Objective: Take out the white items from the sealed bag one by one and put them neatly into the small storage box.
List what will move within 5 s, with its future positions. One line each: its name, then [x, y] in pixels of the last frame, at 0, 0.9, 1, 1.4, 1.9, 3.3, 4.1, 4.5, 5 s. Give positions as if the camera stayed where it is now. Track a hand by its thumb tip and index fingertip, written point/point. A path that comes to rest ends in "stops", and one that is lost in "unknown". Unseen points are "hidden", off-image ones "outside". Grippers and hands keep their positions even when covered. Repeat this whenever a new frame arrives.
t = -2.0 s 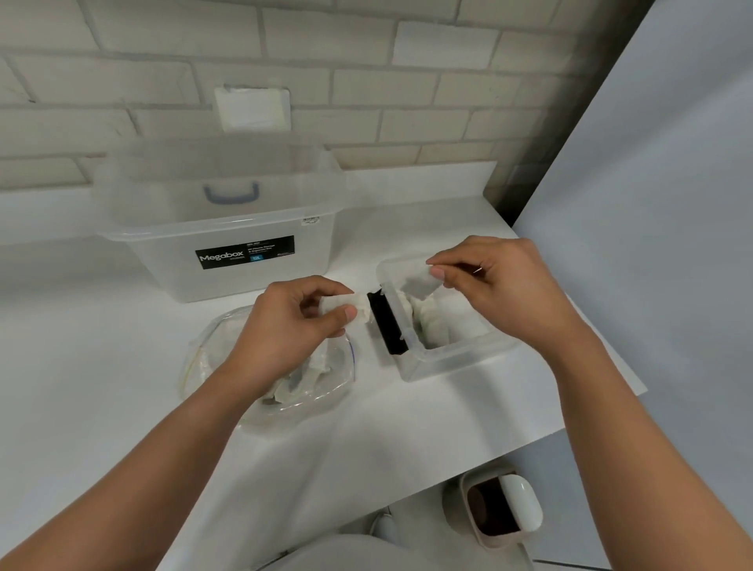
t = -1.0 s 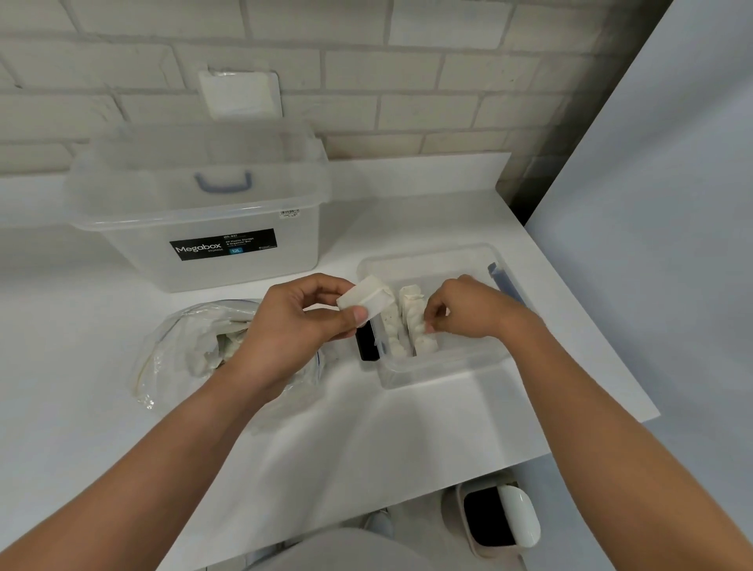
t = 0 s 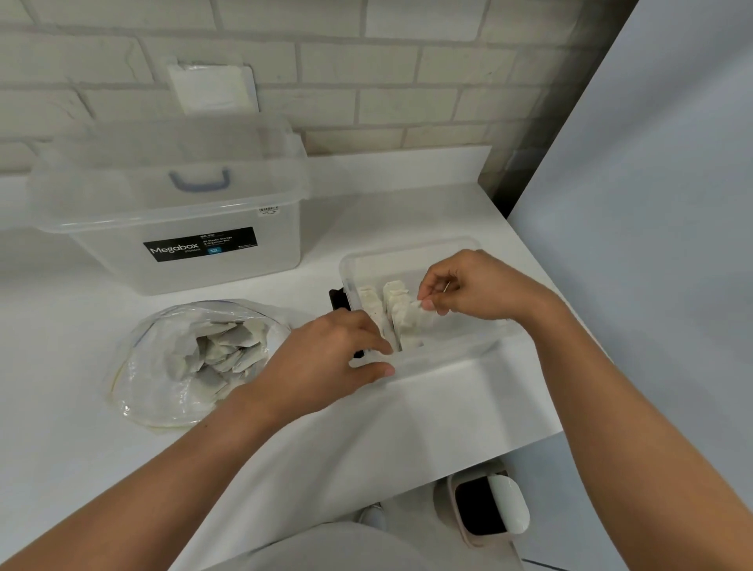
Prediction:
clear zip bag of white sachets: [200, 361] [200, 361] [200, 361] [200, 361] [218, 368] [200, 370] stops
white sachet: [421, 314] [422, 340] [415, 345] hidden hidden hidden hidden hidden hidden
white sachet: hidden hidden hidden hidden hidden [185, 325] [234, 322] [293, 318] [427, 257]
white sachet: hidden hidden hidden hidden hidden [170, 340] [223, 344] [270, 329] [316, 305]
left hand: [395, 366]/[393, 347] [372, 362]/[379, 341] [339, 353]/[346, 331] [188, 351]/[176, 345] [143, 404]/[185, 331] [153, 339]/[146, 283] [230, 341]/[234, 321] [284, 324]/[291, 323] [324, 318]/[324, 300]
right hand: [426, 306]/[422, 304] [429, 330]/[424, 321] [424, 314]/[420, 307] [233, 359]/[224, 354] [243, 379]/[238, 378] [205, 327]/[200, 315] [260, 299]/[253, 293] [315, 307]/[307, 299] [445, 245]/[436, 244]

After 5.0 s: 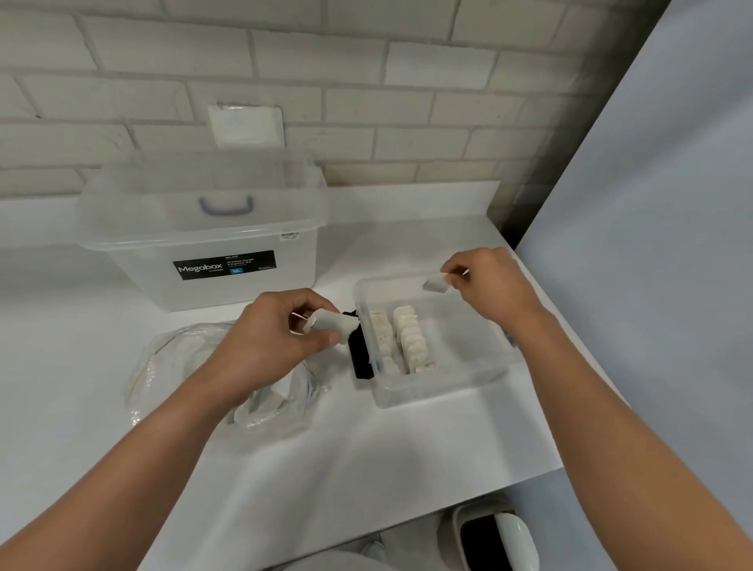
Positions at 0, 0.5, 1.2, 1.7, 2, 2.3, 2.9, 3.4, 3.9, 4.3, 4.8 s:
clear zip bag of white sachets: [224, 383] [224, 383] [224, 383] [224, 383] [224, 383] [224, 383] [224, 383] [224, 383] [213, 385] [204, 390] [200, 396]
white sachet: [437, 284] [433, 317] [431, 314] stops
white sachet: [332, 325] [336, 323] [385, 319] [424, 319] [448, 308] [431, 323] stops
left hand: [339, 337]/[339, 320] [334, 336]/[335, 315] [390, 324]/[390, 302] [417, 340]/[409, 312] [414, 387]/[415, 365] [408, 380]/[410, 369] [383, 374]/[391, 357] [191, 389]/[188, 360] [160, 404]/[202, 340] [163, 405]/[197, 343] [188, 397]/[194, 329]
right hand: [455, 273]/[445, 272] [442, 306]/[437, 305] [397, 309]/[393, 297] [435, 301]/[431, 299] [459, 290]/[451, 291] [445, 315]/[438, 316] [434, 299]/[438, 290] [252, 393]/[243, 400] [245, 396]/[238, 382] [237, 386]/[239, 372] [230, 358]/[229, 355]

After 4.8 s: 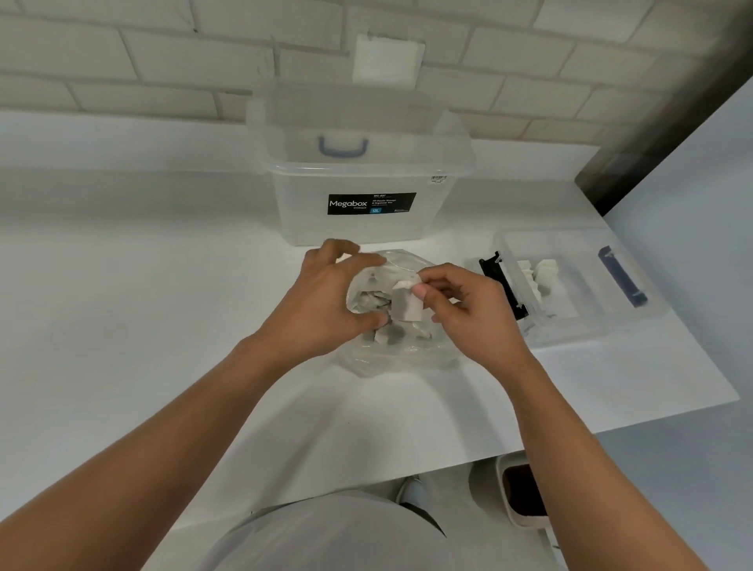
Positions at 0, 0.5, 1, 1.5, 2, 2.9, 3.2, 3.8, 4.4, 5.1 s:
white sachet: [407, 303] [425, 274] [446, 265] [505, 249] [599, 237] [552, 281] [557, 282] [570, 284] hidden hidden
white sachet: hidden [410, 257] [409, 244] [499, 272] [551, 260] [563, 265] [588, 262] [587, 264] [557, 299] [551, 295]
left hand: [387, 318]/[385, 258] [415, 261]/[418, 251] [407, 248]/[409, 252] [488, 280]/[497, 271] [535, 264]/[541, 266] [540, 283]/[543, 269] [553, 279]/[559, 265] [577, 323]/[562, 303] [570, 322]/[555, 315] [384, 290]/[388, 277]
right hand: [419, 287]/[415, 285] [440, 263]/[441, 249] [473, 258]/[471, 247] [529, 248]/[525, 235] [622, 226]/[611, 223] [565, 268]/[564, 263] [595, 254]/[586, 241] [589, 251]/[577, 250] [552, 287]/[548, 282] [450, 300]/[440, 296]

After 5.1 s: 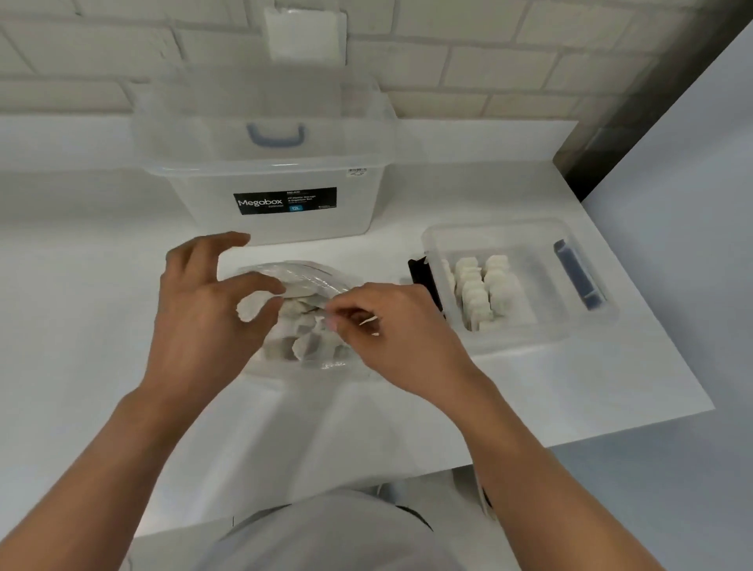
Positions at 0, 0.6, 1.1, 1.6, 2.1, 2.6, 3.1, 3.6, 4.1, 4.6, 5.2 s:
clear zip bag of white sachets: [304, 323] [300, 327] [303, 340] [299, 338] [290, 343] [283, 347] [278, 349] [281, 349] [297, 351] [322, 336] [345, 328]
white sachet: hidden hidden hidden hidden [274, 344] [272, 338] [271, 331] [283, 333] [286, 341] [418, 253] [513, 303]
left hand: [274, 303]/[276, 289] [255, 347]/[271, 286] [273, 387]/[285, 307] [274, 380]/[281, 297] [272, 364]/[271, 313] [279, 352]/[273, 347] [276, 343]/[270, 340] [284, 354]/[278, 331] [284, 352]/[278, 349] [303, 325]/[306, 285] [316, 309]/[324, 281]
right hand: [336, 316]/[326, 311] [326, 348]/[301, 340] [329, 351]/[345, 354] [316, 346]/[312, 347] [302, 332]/[288, 329] [296, 323]/[277, 303] [312, 329]/[294, 292] [298, 342]/[299, 332] [308, 326]/[301, 322] [466, 238]/[455, 236] [521, 285]/[514, 293]

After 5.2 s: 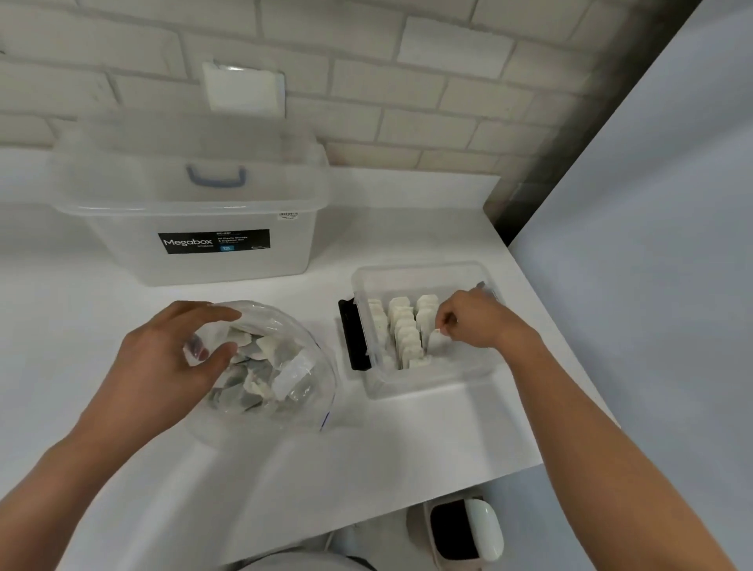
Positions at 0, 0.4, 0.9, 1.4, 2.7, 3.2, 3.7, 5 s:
clear zip bag of white sachets: [261, 371] [266, 372] [248, 372] [243, 388] [227, 392] [230, 397] [255, 386] [277, 379]
white sachet: hidden hidden hidden hidden [232, 360] [239, 353] [317, 347] [435, 350]
white sachet: hidden hidden hidden hidden [200, 360] [200, 359] [228, 345] [259, 345]
left hand: [234, 352]/[242, 323] [235, 354]/[244, 322] [218, 366]/[238, 327] [206, 456]/[223, 345] [220, 376]/[227, 363] [217, 360]/[227, 369] [238, 343]/[247, 356] [256, 347]/[265, 348]
right hand: [447, 324]/[441, 332] [439, 327]/[439, 328] [261, 379]/[249, 382] [238, 395]/[235, 403] [246, 350]/[245, 341] [259, 342]/[261, 331] [337, 330]/[334, 322] [408, 298]/[406, 299]

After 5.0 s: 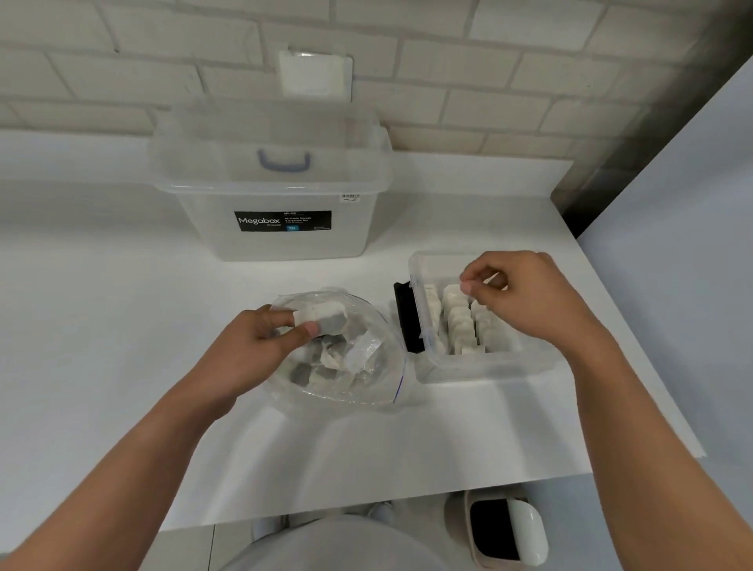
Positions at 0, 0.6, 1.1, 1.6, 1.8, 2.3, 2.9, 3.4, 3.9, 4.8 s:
clear zip bag of white sachets: [335, 351] [336, 356] [340, 350] [342, 346] [342, 346] [340, 344] [329, 353] [324, 353] [318, 359] [330, 378]
white sachet: [320, 318] [344, 312] [514, 266] [496, 344] [494, 345] [491, 343] [491, 343] [491, 343] [491, 343] hidden
white sachet: hidden hidden hidden hidden hidden hidden hidden hidden [326, 343] [368, 312]
left hand: [317, 320]/[325, 322] [330, 335]/[332, 317] [332, 333]/[336, 309] [326, 335]/[330, 302] [325, 334]/[331, 301] [306, 332]/[324, 299] [279, 375]/[307, 314] [285, 397]/[307, 318] [303, 378]/[320, 317] [364, 322]/[368, 305]
right hand: [467, 283]/[464, 284] [368, 288]/[355, 292] [532, 242]/[517, 243] [507, 336]/[496, 341] [504, 337]/[494, 342] [455, 288]/[450, 282] [340, 348]/[354, 354] [331, 359]/[347, 346] [338, 346]/[341, 347] [391, 307]/[391, 285]

